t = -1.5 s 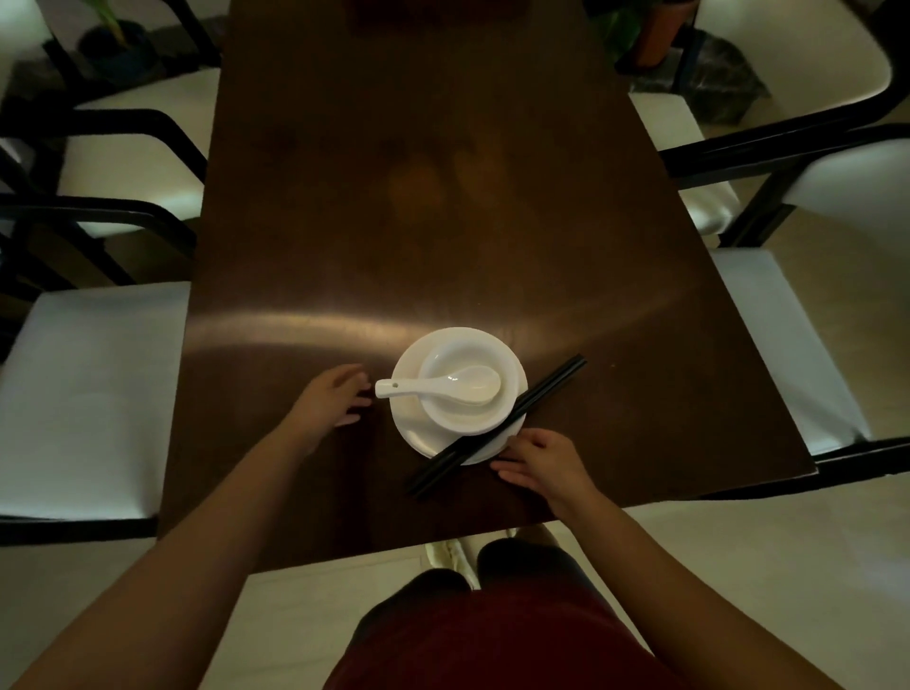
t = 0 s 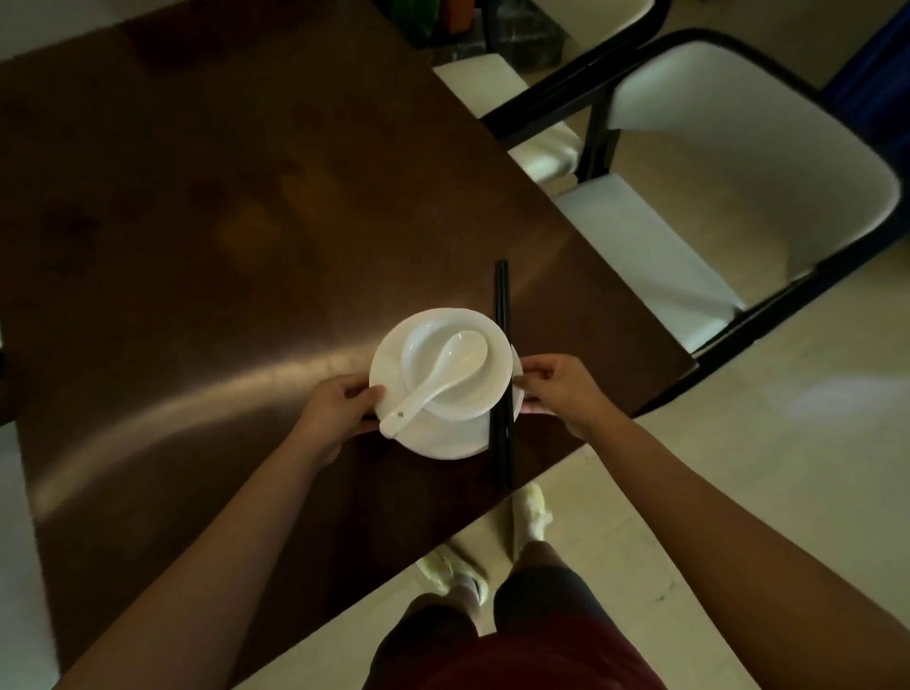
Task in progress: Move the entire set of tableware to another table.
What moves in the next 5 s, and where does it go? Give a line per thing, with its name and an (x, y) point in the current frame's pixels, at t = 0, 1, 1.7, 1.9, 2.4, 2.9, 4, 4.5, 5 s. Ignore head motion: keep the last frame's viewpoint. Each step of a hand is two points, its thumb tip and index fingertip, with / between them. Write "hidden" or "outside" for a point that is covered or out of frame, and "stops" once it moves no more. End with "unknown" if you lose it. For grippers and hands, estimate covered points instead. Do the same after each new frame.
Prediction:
white plate: (446, 384) outside outside outside outside outside outside outside outside
small white bowl: (456, 366) outside outside outside outside outside outside outside outside
white ceramic soup spoon: (438, 380) outside outside outside outside outside outside outside outside
bundle of black chopsticks: (502, 376) outside outside outside outside outside outside outside outside
left hand: (382, 389)/(387, 377) outside outside outside outside outside outside outside outside
right hand: (513, 380)/(505, 368) outside outside outside outside outside outside outside outside

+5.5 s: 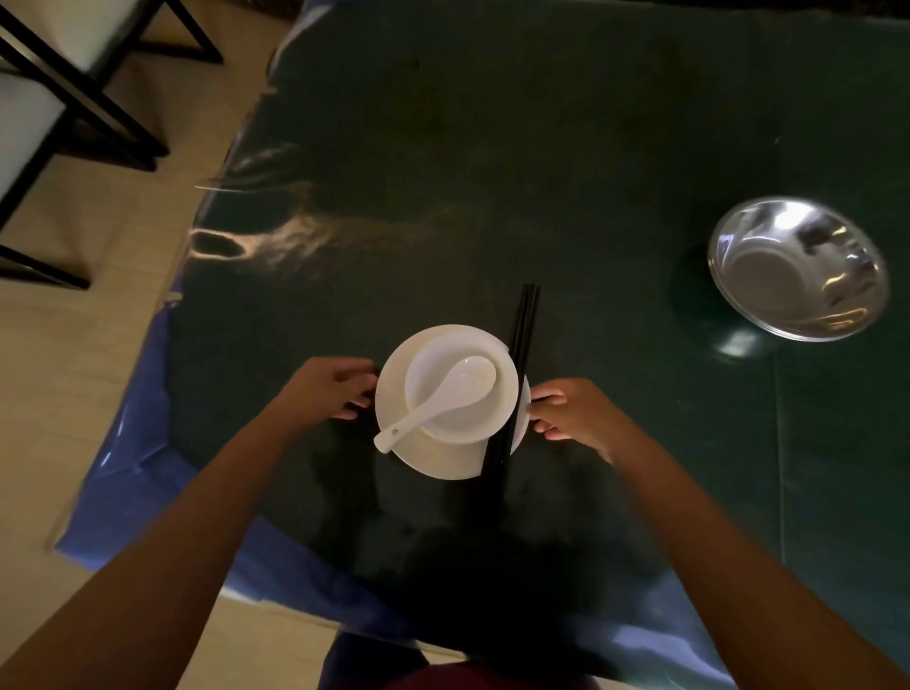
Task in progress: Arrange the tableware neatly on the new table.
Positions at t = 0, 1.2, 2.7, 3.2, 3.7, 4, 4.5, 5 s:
bundle of black chopsticks: (512, 390) (563, 366) (322, 210) stops
left hand: (357, 375)/(365, 368) (521, 456)/(545, 458) (305, 277)/(285, 254) (311, 285)/(288, 250) (311, 298)/(305, 268) (302, 287)/(297, 257) (391, 391)/(391, 376) (421, 437)/(429, 434)
right hand: (534, 399)/(528, 396) (582, 261)/(578, 255) (345, 156)/(355, 159) (328, 169)/(348, 169) (343, 165)/(348, 167) (356, 166)/(357, 172) (465, 344)/(456, 327) (491, 396)/(477, 371)

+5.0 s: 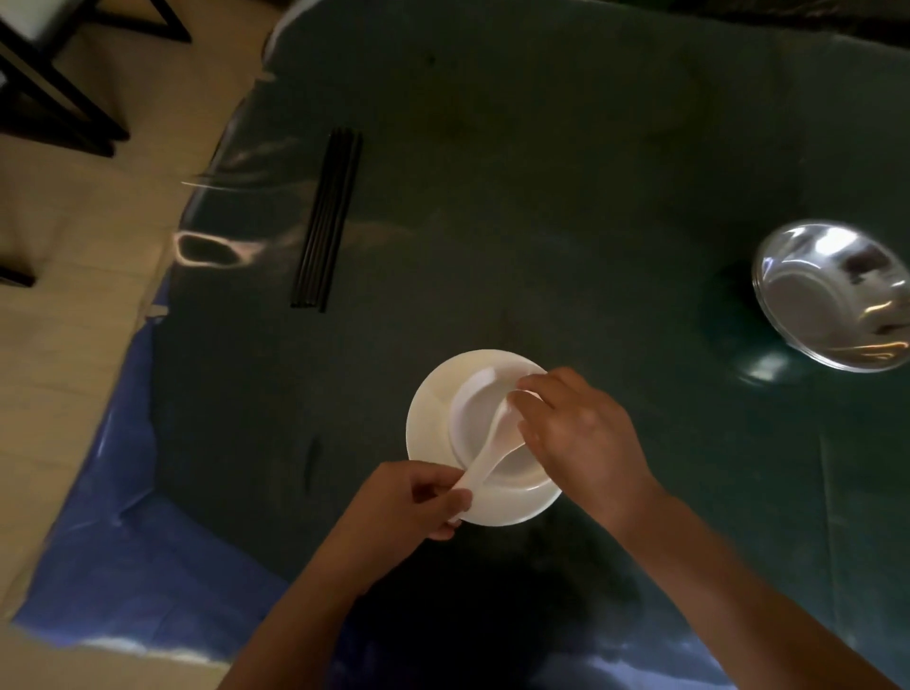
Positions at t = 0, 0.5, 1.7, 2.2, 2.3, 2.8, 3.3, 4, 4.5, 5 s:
white plate: (488, 437) (488, 437) (488, 437) (488, 437) (488, 437) (488, 437) (488, 437) (487, 440) (557, 403) (626, 320)
small white bowl: (503, 427) (503, 427) (503, 427) (511, 431) (511, 433) (510, 281) (507, 232) stops
white ceramic soup spoon: (492, 452) (448, 307) (409, 213) stops
left hand: (469, 490)/(483, 489) (430, 355)/(440, 341) (394, 242)/(385, 229) (479, 499)/(483, 398) (471, 484)/(481, 404) (470, 317)/(479, 255) (471, 263)/(481, 209) (414, 438)/(425, 412) (481, 399)/(508, 366) (574, 309)/(588, 301)
right hand: (538, 437)/(524, 410) (475, 254)/(471, 240) (455, 182)/(455, 176) (552, 427)/(546, 389) (554, 430)/(546, 392) (553, 279)/(544, 247) (545, 232)/(542, 212) (550, 455)/(567, 409) (619, 424)/(624, 380) (685, 341)/(691, 307)

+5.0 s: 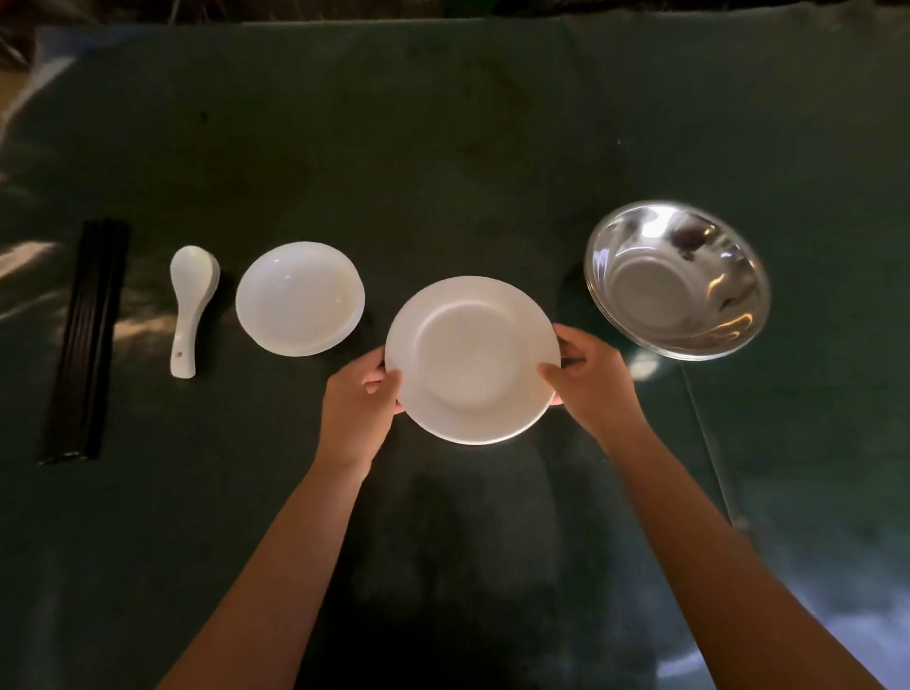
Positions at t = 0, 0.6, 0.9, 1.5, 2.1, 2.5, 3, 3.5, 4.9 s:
white plate: (472, 360) (474, 359) (473, 357) (463, 304) (462, 282) stops
left hand: (403, 368)/(416, 356) (452, 447)/(460, 418) (452, 448)/(462, 422) (438, 391)/(448, 361) (444, 357)/(445, 320) (231, 314)/(236, 305) (241, 304)/(242, 297) (189, 369)/(153, 317) (109, 422)/(57, 389)
right hand: (539, 367)/(538, 326) (527, 429)/(518, 405) (524, 433)/(512, 409) (504, 379)/(494, 353) (491, 364)/(490, 327) (354, 296)/(371, 282) (348, 303)/(339, 295) (282, 222)/(301, 190) (104, 250)/(61, 260)

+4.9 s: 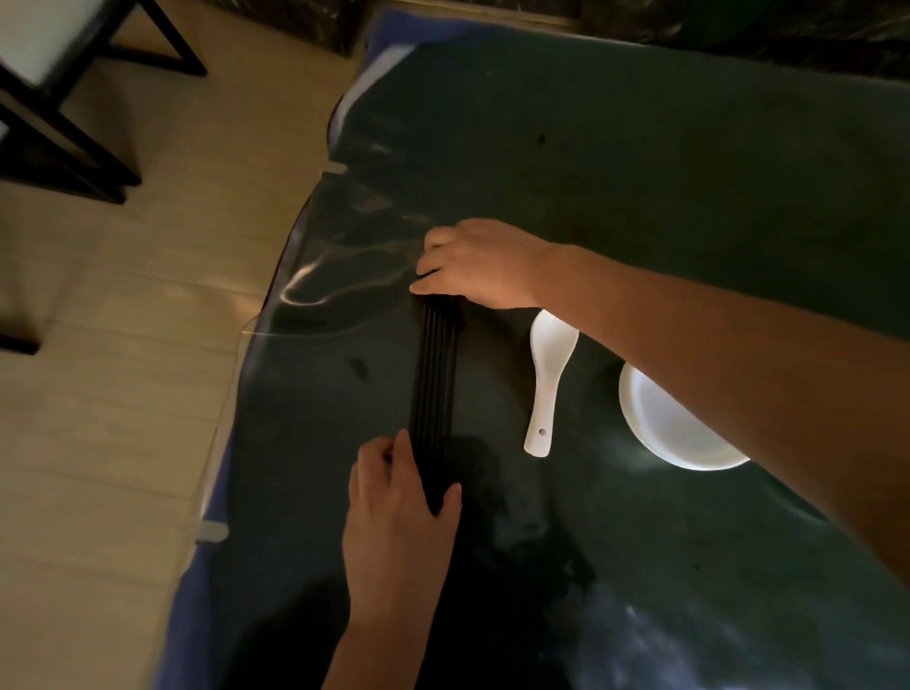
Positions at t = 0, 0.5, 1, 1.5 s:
bundle of black chopsticks: (434, 384) (449, 352) (455, 334) (455, 339)
left hand: (459, 484)/(405, 429) (468, 503)/(436, 414) (452, 509)/(451, 463) (453, 512)/(468, 465)
right hand: (453, 279)/(407, 278) (497, 226)/(459, 201) (491, 229)/(468, 229) (508, 225)/(492, 216)

